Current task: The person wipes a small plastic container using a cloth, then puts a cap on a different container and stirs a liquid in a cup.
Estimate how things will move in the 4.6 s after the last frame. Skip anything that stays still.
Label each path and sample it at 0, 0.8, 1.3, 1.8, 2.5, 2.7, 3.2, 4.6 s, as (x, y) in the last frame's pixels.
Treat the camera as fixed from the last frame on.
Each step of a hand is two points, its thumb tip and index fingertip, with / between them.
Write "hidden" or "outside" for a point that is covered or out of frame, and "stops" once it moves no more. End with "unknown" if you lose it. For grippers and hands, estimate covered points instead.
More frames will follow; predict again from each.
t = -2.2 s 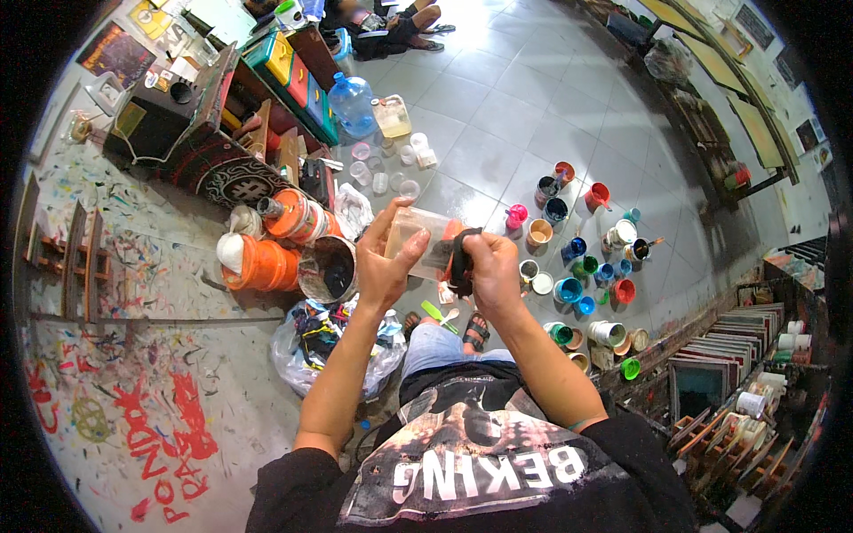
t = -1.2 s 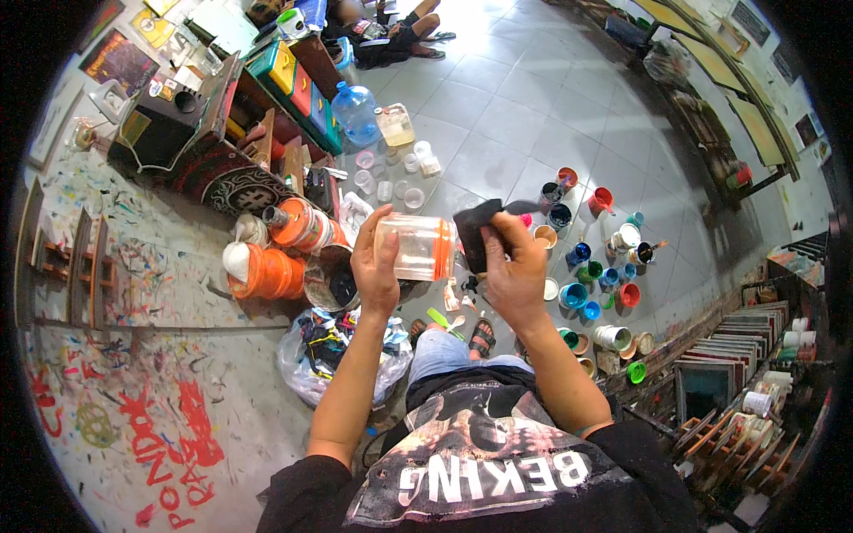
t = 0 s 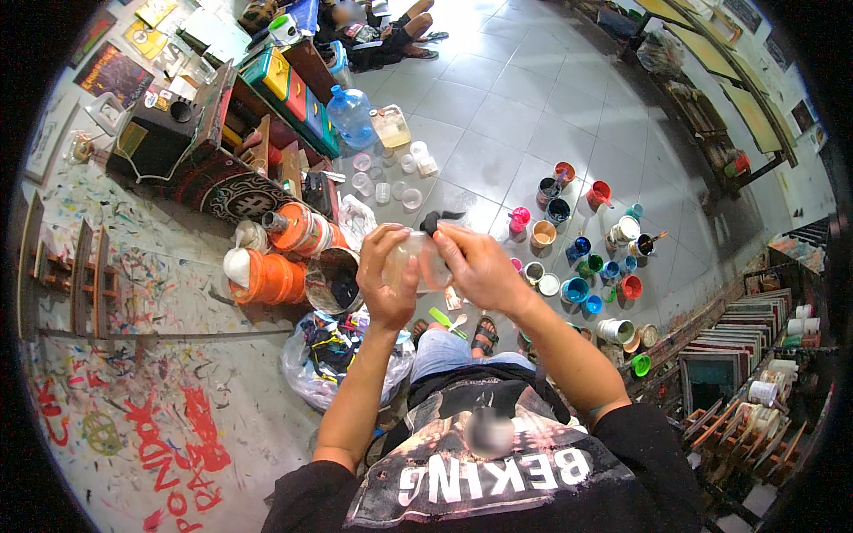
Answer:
clear plastic jar with orange-stained rim: (420, 263) (404, 245) (418, 246) (429, 259) (405, 265) (402, 247) (417, 249) (404, 248)
black cloth rag: (439, 221) (426, 234) (454, 234) (464, 251) (423, 245) (412, 258) (446, 219) (453, 258)
left hand: (416, 255)/(403, 230) (369, 234)/(382, 221) (379, 243)/(408, 228) (389, 244)/(421, 243) (374, 237)/(389, 235) (369, 227)/(384, 222) (390, 230)/(396, 223) (367, 242)/(383, 239)
right hand: (440, 242)/(438, 237) (416, 297)/(426, 257) (432, 288)/(434, 250) (485, 244)/(453, 248) (430, 287)/(433, 272) (428, 296)/(434, 276) (445, 255)/(450, 253) (467, 275)/(466, 268)

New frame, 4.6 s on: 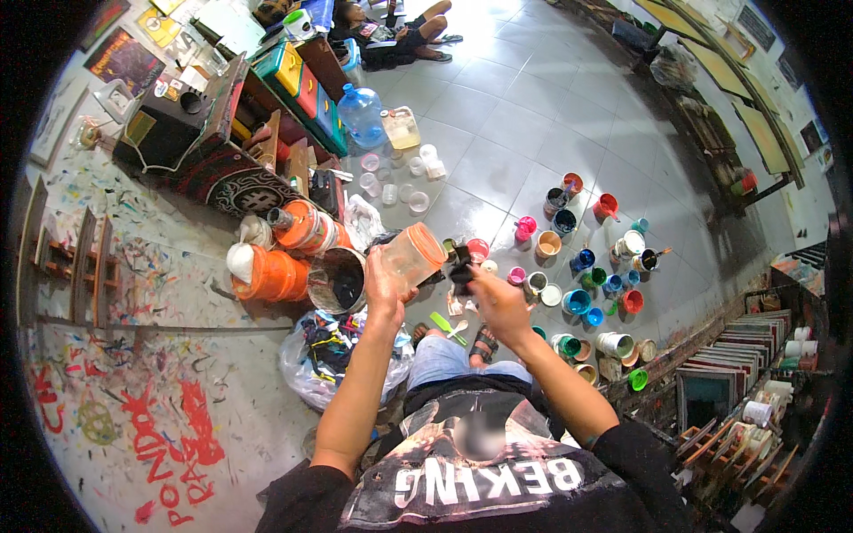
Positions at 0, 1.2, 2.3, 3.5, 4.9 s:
clear plastic jar with orange-stained rim: (412, 256) (430, 255) (434, 264) stops
left hand: (375, 248)/(391, 246) (401, 234)/(406, 230) (407, 237)/(425, 246) (413, 235)/(412, 229) (430, 253)/(420, 228)
right hand: (474, 286)/(473, 279) (465, 249)/(456, 236) (461, 269)/(462, 256) (467, 247)/(467, 238) (475, 247)/(463, 254)

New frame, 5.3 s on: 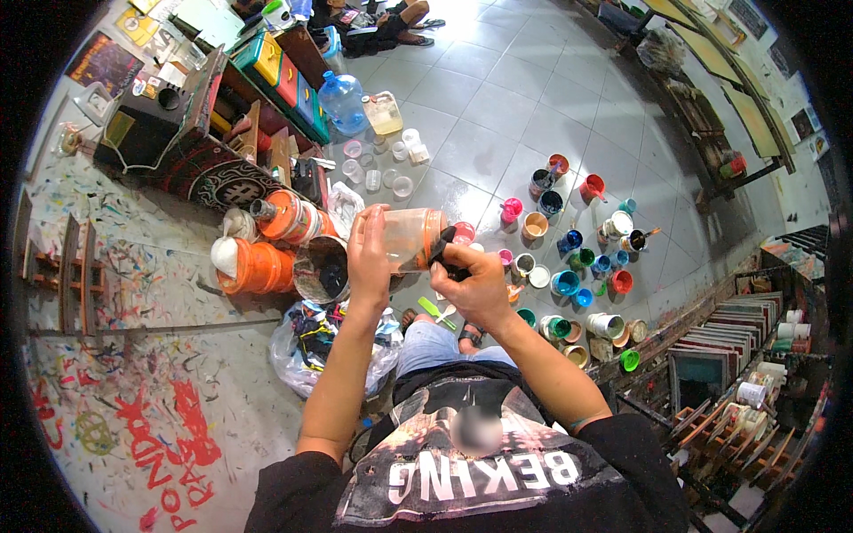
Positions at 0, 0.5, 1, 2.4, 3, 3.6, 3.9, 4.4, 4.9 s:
clear plastic jar with orange-stained rim: (411, 240) (418, 239) (418, 255) (428, 243) (383, 244) (360, 258) (361, 264) (359, 263) (363, 269)
black cloth rag: (445, 253) (451, 248) (449, 265) (451, 257) (408, 256) (362, 286) (367, 288) (368, 283) (356, 287)
left hand: (374, 213)/(389, 209) (396, 227)/(390, 205) (395, 220)/(416, 234) (393, 215)/(408, 217) (353, 229)/(358, 217) (327, 230)/(345, 229) (332, 235)/(351, 233) (326, 233)/(344, 227) (328, 238)/(351, 241)
right hand: (438, 264)/(434, 259) (449, 242)/(444, 246) (443, 289)/(445, 281) (447, 262)/(449, 257) (411, 252)/(411, 260) (367, 273)/(371, 279) (367, 281)/(375, 287) (368, 281)/(374, 287) (352, 290)/(361, 288)

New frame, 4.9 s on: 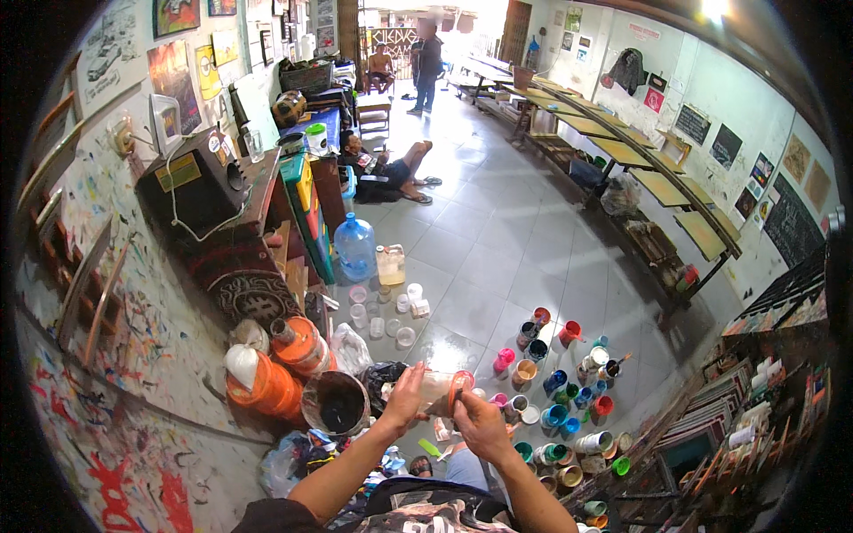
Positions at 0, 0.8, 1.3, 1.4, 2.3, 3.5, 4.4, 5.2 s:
clear plastic jar with orange-stained rim: (444, 393) (453, 393) (441, 385) (439, 384) (433, 392) (410, 406) (431, 390) (466, 367)
black cloth rag: (456, 402) (465, 400) (460, 391) (456, 392) (449, 400) (425, 411) (457, 395) (485, 372)
left hand: (418, 364)/(430, 370) (436, 365)/(442, 368) (425, 363)/(427, 360) (420, 362)/(422, 360) (411, 365)/(420, 367) (390, 380)/(402, 388) (418, 362)/(430, 372) (449, 343)/(453, 348)
right hand: (456, 404)/(457, 404) (471, 402)/(467, 401) (463, 397)/(459, 395) (459, 396)/(456, 395) (450, 409)/(452, 408) (424, 419)/(426, 417) (451, 404)/(456, 401) (488, 368)/(483, 375)

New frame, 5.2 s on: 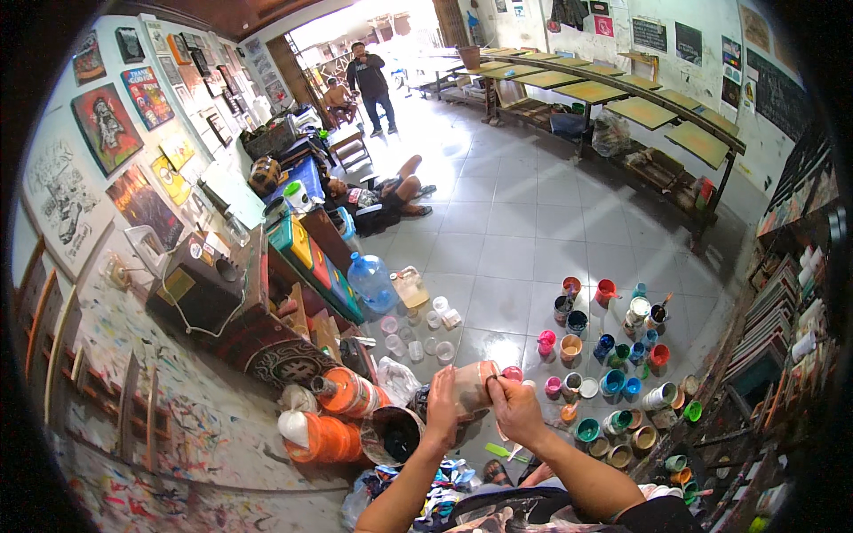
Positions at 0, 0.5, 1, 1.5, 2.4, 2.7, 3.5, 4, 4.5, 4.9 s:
clear plastic jar with orange-stained rim: (473, 386) (478, 393) (481, 379) (488, 382) (484, 397) (488, 386) (494, 377) (501, 383) (503, 379) (518, 384)
black cloth rag: (490, 388) (510, 388) (507, 383) (510, 402) (499, 407) (507, 389) (509, 384) (511, 389) (520, 385) (530, 400)
left hand: (447, 370)/(457, 370) (457, 366)/(481, 374) (453, 348)/(472, 350) (486, 389)/(479, 370) (464, 360)/(488, 371) (468, 376)/(466, 359) (463, 360)/(477, 357) (481, 373)/(479, 366) (476, 360)/(482, 352) (517, 390)/(515, 374)
right hand: (491, 384)/(491, 391) (491, 409)/(500, 409) (485, 402)/(499, 406) (515, 352)/(495, 363) (490, 429)/(501, 423) (513, 379)/(506, 387) (509, 388)/(509, 392) (520, 381)/(511, 394) (521, 390)/(516, 389) (543, 358)/(522, 376)

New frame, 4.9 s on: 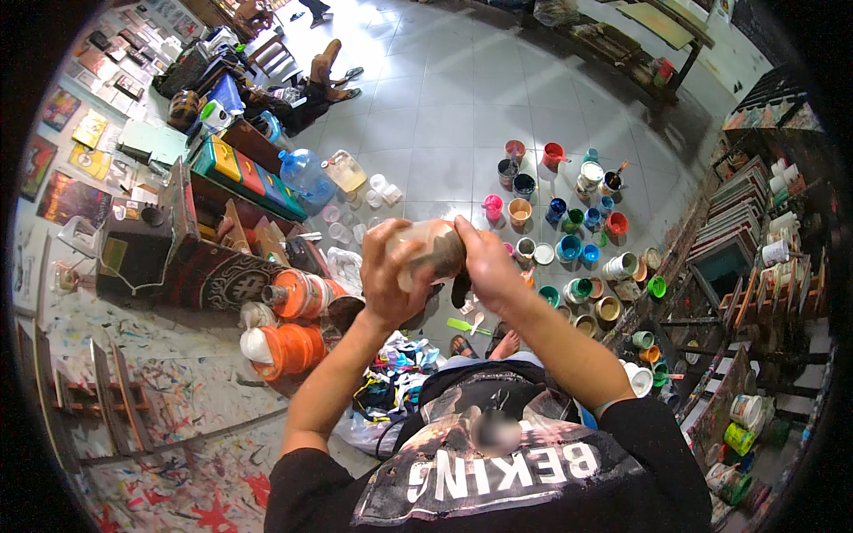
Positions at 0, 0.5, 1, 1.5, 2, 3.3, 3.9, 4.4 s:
clear plastic jar with orange-stained rim: (426, 252) (431, 254) (435, 249) (431, 247) (418, 255) (424, 237) (429, 220) (432, 221)
black cloth rag: (456, 269) (462, 258) (461, 255) (446, 287) (479, 248) (434, 253) (442, 218) (457, 217)
left hand: (428, 259)/(419, 240) (403, 218)/(426, 230) (402, 218)/(427, 224) (409, 228)/(409, 218) (391, 235)/(428, 238) (384, 246)/(417, 225) (395, 237)/(432, 216) (400, 229)/(433, 210)
right hand: (463, 220)/(444, 243) (438, 276)/(451, 275) (430, 270)/(447, 271) (455, 233)/(443, 242) (493, 229)/(486, 230) (434, 243)/(430, 223) (425, 257)/(417, 236) (449, 224)/(469, 188)

